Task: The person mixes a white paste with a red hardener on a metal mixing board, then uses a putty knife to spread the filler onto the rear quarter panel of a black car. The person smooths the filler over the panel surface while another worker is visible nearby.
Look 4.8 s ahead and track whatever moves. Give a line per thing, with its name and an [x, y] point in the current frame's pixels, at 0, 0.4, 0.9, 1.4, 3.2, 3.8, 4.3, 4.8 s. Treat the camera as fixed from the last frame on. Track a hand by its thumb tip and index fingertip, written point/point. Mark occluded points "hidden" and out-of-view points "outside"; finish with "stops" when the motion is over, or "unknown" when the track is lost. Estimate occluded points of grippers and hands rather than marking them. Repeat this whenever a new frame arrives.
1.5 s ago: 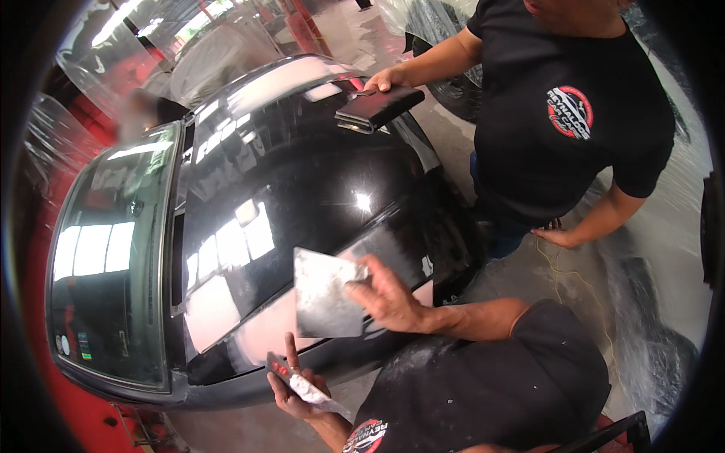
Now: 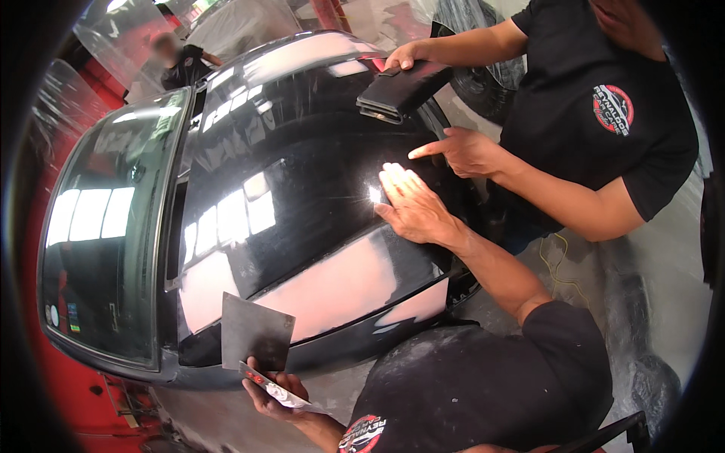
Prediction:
flat steel putty knife: [256, 334] [247, 337] [241, 332] [244, 338] [253, 347] [258, 345] [256, 343] [251, 341]
right hand: [375, 211]/[384, 175] [407, 224]/[423, 187] [411, 234]/[427, 196] [409, 238]/[418, 205] [412, 232]/[419, 203] [408, 226]/[414, 198] [391, 222]/[395, 192] [407, 209]/[391, 195]

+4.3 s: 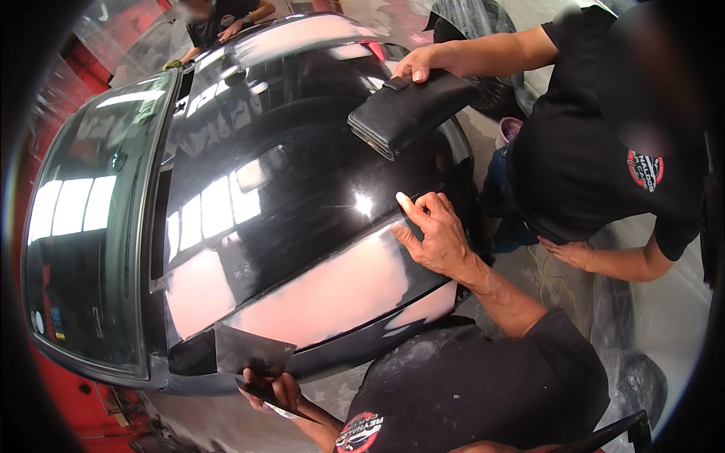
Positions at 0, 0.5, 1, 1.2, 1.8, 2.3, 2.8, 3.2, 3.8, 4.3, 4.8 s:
metal mixing board with white paste and red hardener: [276, 407] [273, 405] [274, 405] [276, 405] [276, 404] [275, 404] [274, 400] [274, 401] [278, 400] [282, 392] [281, 394]
flat steel putty knife: [253, 352] [247, 350] [249, 352] [250, 352] [256, 352] [253, 349] [250, 343] [250, 345] [260, 345] [266, 339] [264, 339]
left hand: [242, 396]/[245, 377] [244, 398]/[239, 380] [248, 400]/[243, 375] [245, 398]/[243, 374] [249, 399]/[246, 373] [243, 396]/[243, 370] [236, 387]/[240, 365] [237, 389]/[242, 365] [243, 394]/[246, 369] [243, 386]/[251, 364] [248, 389]/[255, 365]
right hand: [396, 230]/[402, 197] [412, 215]/[397, 200] [414, 214]/[399, 198] [414, 212]/[400, 198] [416, 212]/[403, 204] [415, 210]/[404, 201] [412, 215]/[400, 202] [415, 216]/[400, 205] [423, 206]/[412, 201] [422, 202]/[423, 194] [444, 191]/[442, 212]

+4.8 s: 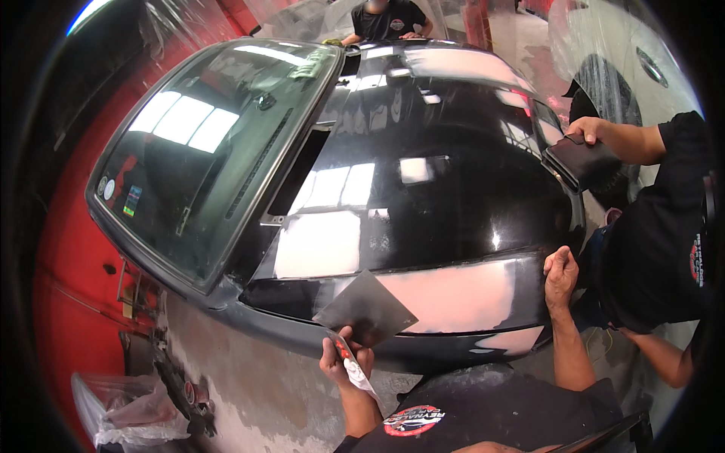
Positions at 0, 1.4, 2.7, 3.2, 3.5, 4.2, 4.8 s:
metal mixing board with white paste and red hardener: [351, 365] [334, 366] [338, 371] [331, 371] stops
flat steel putty knife: [365, 309] [344, 310] [347, 312] [337, 314] [335, 316] stops
left hand: [318, 347]/[345, 328] [304, 343]/[327, 322] [305, 343]/[328, 323] [306, 352]/[317, 328] [306, 355]/[315, 332] [304, 354]/[317, 336] [301, 354]/[320, 331]
right hand: [561, 246]/[551, 264] [546, 246]/[541, 245] [544, 247]/[540, 245] [529, 263]/[526, 242] stops

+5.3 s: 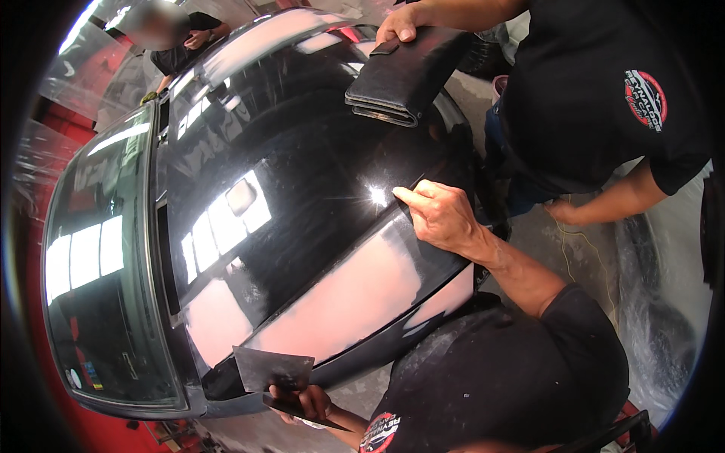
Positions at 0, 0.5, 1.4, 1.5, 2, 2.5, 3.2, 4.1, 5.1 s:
left hand: [279, 416]/[269, 388] [277, 412]/[273, 389] [273, 409]/[268, 388] [268, 406]/[268, 384] [268, 403]/[267, 379] [271, 404]/[273, 383] [268, 405]/[270, 384] [281, 413]/[269, 386] [260, 398]/[258, 371]
right hand: [417, 203]/[401, 191] [415, 205]/[400, 191] [430, 215]/[419, 204] [431, 214]/[421, 198] [374, 239]/[373, 205] [407, 201]/[418, 169] [393, 220]/[394, 194] [400, 203]/[400, 182] [426, 170]/[429, 154]

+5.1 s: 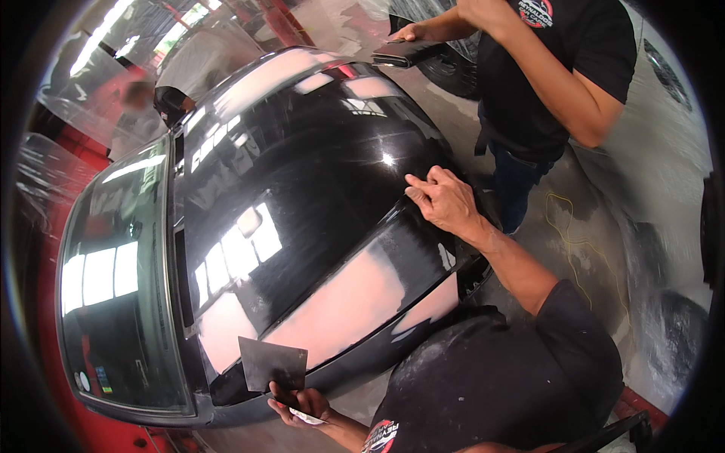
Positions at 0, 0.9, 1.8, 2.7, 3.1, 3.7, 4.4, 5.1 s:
metal mixing board with white paste and red hardener: [302, 414] [430, 320] [430, 393] [516, 343] [527, 331] [523, 343] [535, 351] [533, 349]
flat steel putty knife: [272, 365] [424, 240] [454, 377] [539, 318] [548, 319] [596, 351] [573, 336] [569, 322]
left hand: [263, 403]/[262, 377] [385, 307]/[405, 289] [404, 399]/[415, 378] [500, 354]/[503, 327] [520, 339]/[513, 314] [503, 354]/[486, 331] [522, 356]/[517, 338] [519, 355]/[513, 341]
right hand: [409, 192]/[412, 177] [442, 231]/[423, 225] [476, 379]/[442, 381] [549, 326]/[532, 330] [557, 329]/[539, 334] [606, 358]/[605, 363] [594, 329]/[567, 359] [589, 321]/[565, 341]

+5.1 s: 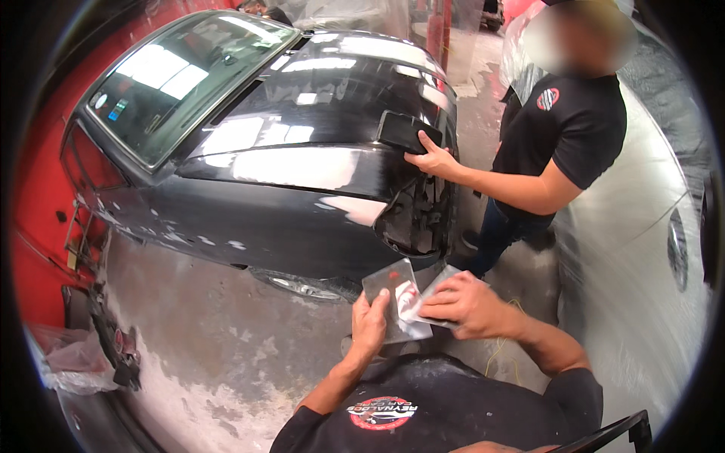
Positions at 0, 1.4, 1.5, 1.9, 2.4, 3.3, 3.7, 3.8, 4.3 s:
metal mixing board with white paste and red hardener: [398, 301] [397, 287] [406, 300] [412, 300] [397, 299] [389, 300] [395, 288] [388, 286] [409, 305]
flat steel putty knife: [439, 297] [442, 310] [454, 282] [456, 278] [472, 291] [464, 292] [427, 307] [431, 311] [437, 295]
left hand: [384, 290]/[389, 281] [379, 278]/[384, 269] [389, 287]/[393, 277] [398, 291]/[400, 280] [382, 289]/[387, 281] [374, 291]/[380, 280] [392, 287]/[394, 272] [387, 285]/[388, 271] [394, 292]/[398, 282]
right hand: [458, 321]/[425, 307] [450, 327]/[439, 313] [461, 311]/[442, 294] [467, 308]/[438, 299] [465, 314]/[446, 299] [462, 312]/[441, 295] [427, 334]/[408, 317] [428, 340]/[408, 323] [448, 324]/[437, 307]

